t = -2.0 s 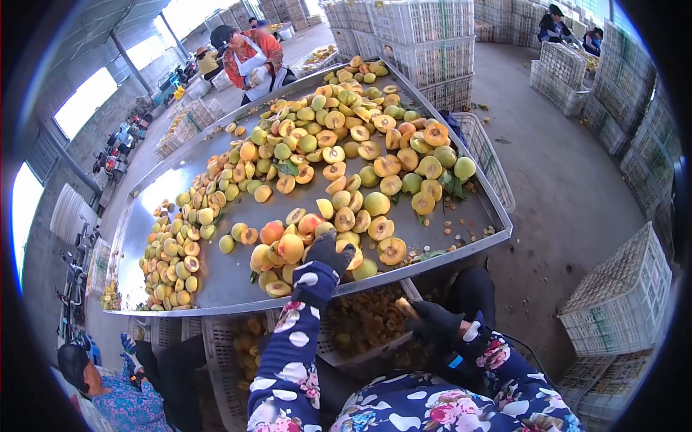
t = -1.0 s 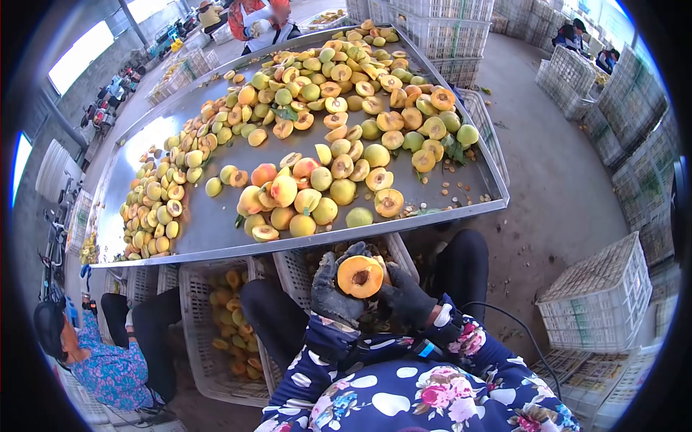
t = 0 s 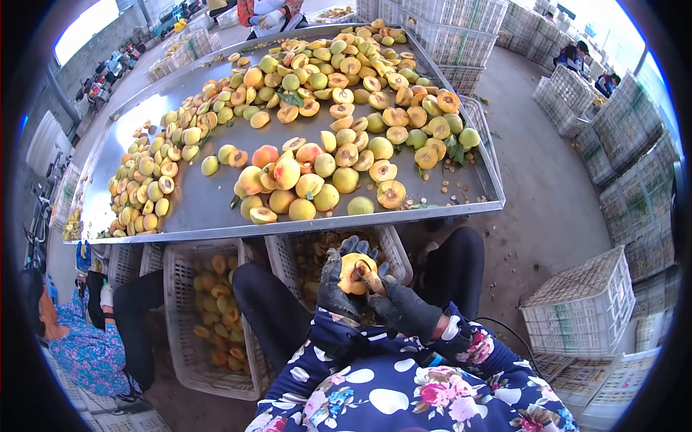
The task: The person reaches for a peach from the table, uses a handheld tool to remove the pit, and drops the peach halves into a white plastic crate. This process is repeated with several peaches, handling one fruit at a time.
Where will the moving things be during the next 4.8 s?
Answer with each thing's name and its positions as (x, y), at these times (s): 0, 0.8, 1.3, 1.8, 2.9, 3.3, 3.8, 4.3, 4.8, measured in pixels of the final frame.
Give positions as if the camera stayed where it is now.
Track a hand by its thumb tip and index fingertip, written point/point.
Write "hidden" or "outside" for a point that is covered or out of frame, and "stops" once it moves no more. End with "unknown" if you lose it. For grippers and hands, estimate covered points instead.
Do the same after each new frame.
wooden-handled pitting tool: (373, 282) (353, 309) (353, 308) (351, 300) (368, 285) (373, 277) (378, 248) (395, 260) (393, 232)
yellow-orange peach half: (357, 273) (352, 289) (352, 292) (348, 281) (217, 259) hidden hidden hidden hidden
red-blushed peach half: (287, 173) (287, 173) (287, 173) (287, 173) (287, 173) (291, 166) (306, 198) (339, 201) (356, 253)
left hand: (330, 252)/(354, 239) (337, 265)/(356, 262) (345, 272)/(361, 272) (330, 265)/(351, 258) (228, 251)/(216, 243) (296, 173)/(279, 156) (284, 197)/(280, 185) (347, 210)/(339, 190) (336, 227)/(350, 231)
right hand: (373, 302)/(368, 295) (352, 329)/(355, 322) (352, 325)/(355, 328) (351, 316)/(351, 326) (364, 295)/(365, 303) (369, 289)/(371, 299) (373, 262)/(374, 267) (386, 273)/(388, 276) (384, 258)/(381, 238)

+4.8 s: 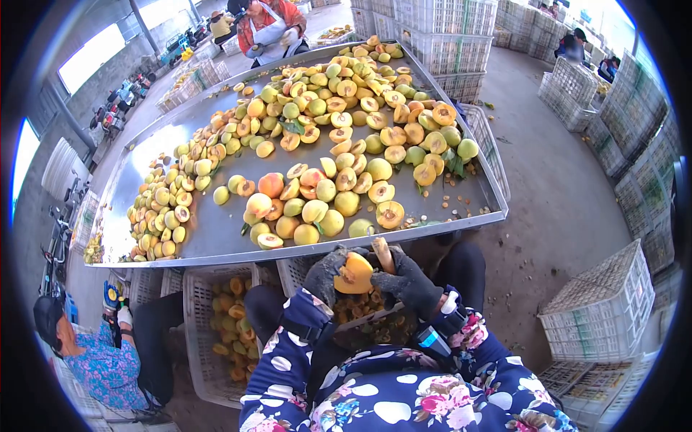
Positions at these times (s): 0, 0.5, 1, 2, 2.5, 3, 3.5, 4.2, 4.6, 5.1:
wooden-handled pitting tool: (383, 254) (377, 271) (390, 263) (358, 300) (350, 304) (346, 307) (344, 311) (343, 311) (342, 312) (337, 312)
red-blushed peach half: (354, 274) (356, 292) (364, 276) (341, 291) (342, 294) (339, 296) stops
left hand: (333, 250)/(348, 253) (353, 277)/(361, 266) (350, 274)/(358, 257) (329, 280)/(344, 269) (338, 284)/(344, 274) (331, 281)/(336, 286) (326, 278)/(332, 287) (321, 285)/(332, 286) stops
right hand: (374, 279)/(373, 259) (368, 292)/(367, 278) (375, 282)/(372, 273) (359, 316)/(360, 304) (355, 328)/(357, 314) (350, 329)/(352, 318) (344, 329)/(341, 321) (346, 328)/(347, 324) (342, 329)/(343, 326) (337, 330)/(338, 332)

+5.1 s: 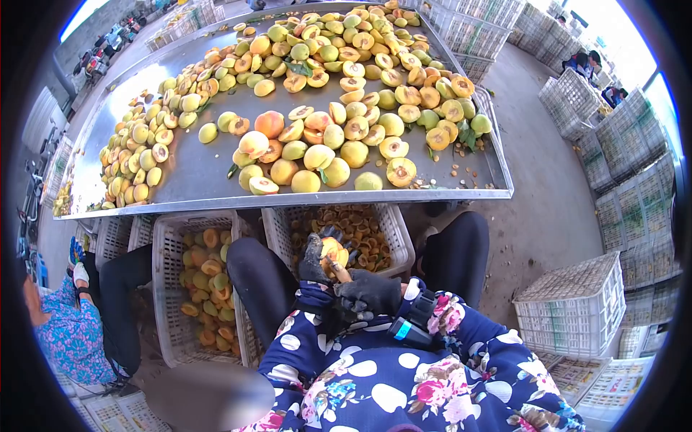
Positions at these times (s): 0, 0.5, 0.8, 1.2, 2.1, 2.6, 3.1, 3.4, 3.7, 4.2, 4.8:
left hand: (321, 245)/(333, 246) (314, 235)/(324, 249) (315, 240)/(328, 245) (314, 238)/(327, 237) (322, 243)/(329, 243) (328, 242)/(336, 243) (327, 232)/(337, 235) (332, 235)/(337, 237) (329, 236)/(337, 236) (334, 239)/(338, 237) (314, 244)/(322, 245)
right hand: (340, 294)/(340, 296) (342, 292)/(344, 293) (340, 289)/(344, 286) (340, 302)/(338, 298) (343, 292)/(348, 285) (347, 286)/(352, 278) (341, 284)/(348, 293) (343, 286)/(350, 287) (345, 288)/(349, 286) (337, 296)/(341, 301) (345, 291)/(349, 283)

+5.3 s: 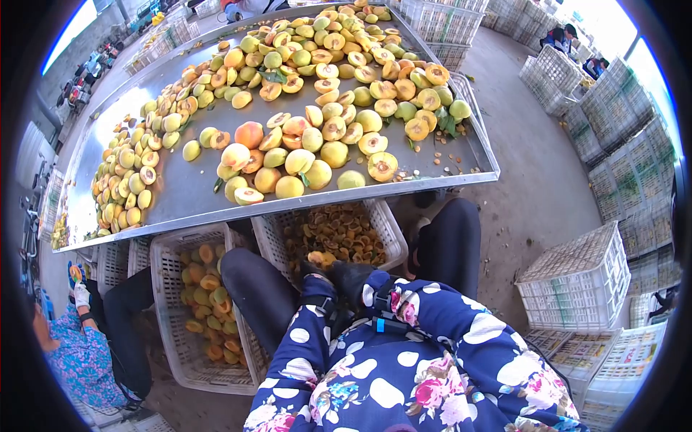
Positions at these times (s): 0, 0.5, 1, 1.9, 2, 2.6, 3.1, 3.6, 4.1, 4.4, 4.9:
wooden-handled pitting tool: (328, 266) (346, 219) (361, 250) (362, 255) (360, 245) (376, 220) (374, 254) (360, 261) (350, 268) (351, 272) (345, 274)
red-blushed peach half: (320, 259) (314, 257) (203, 277) hidden hidden hidden hidden hidden hidden hidden hidden
pale yellow-green peach half: (248, 195) (248, 195) (248, 195) (251, 191) (253, 186) (353, 244) (341, 252) (342, 258) (338, 261) (340, 266) (335, 267)
left hand: (310, 254)/(319, 252) (293, 244)/(309, 239) (180, 268)/(193, 258) (253, 184)/(239, 175) (254, 180)/(248, 171) (349, 228)/(356, 212) (312, 228)/(342, 216) (309, 236)/(337, 223) (313, 237)/(337, 232) (326, 237)/(343, 240) (322, 240)/(337, 243)
right hand: (336, 279)/(340, 272) (345, 246)/(351, 241) (372, 264)/(374, 261) (365, 271)/(367, 264) (364, 264)/(366, 256) (371, 242)/(362, 233) (378, 277)/(380, 259) (369, 285)/(368, 263) (357, 292)/(351, 271) (364, 294)/(363, 281) (352, 288)/(354, 286)

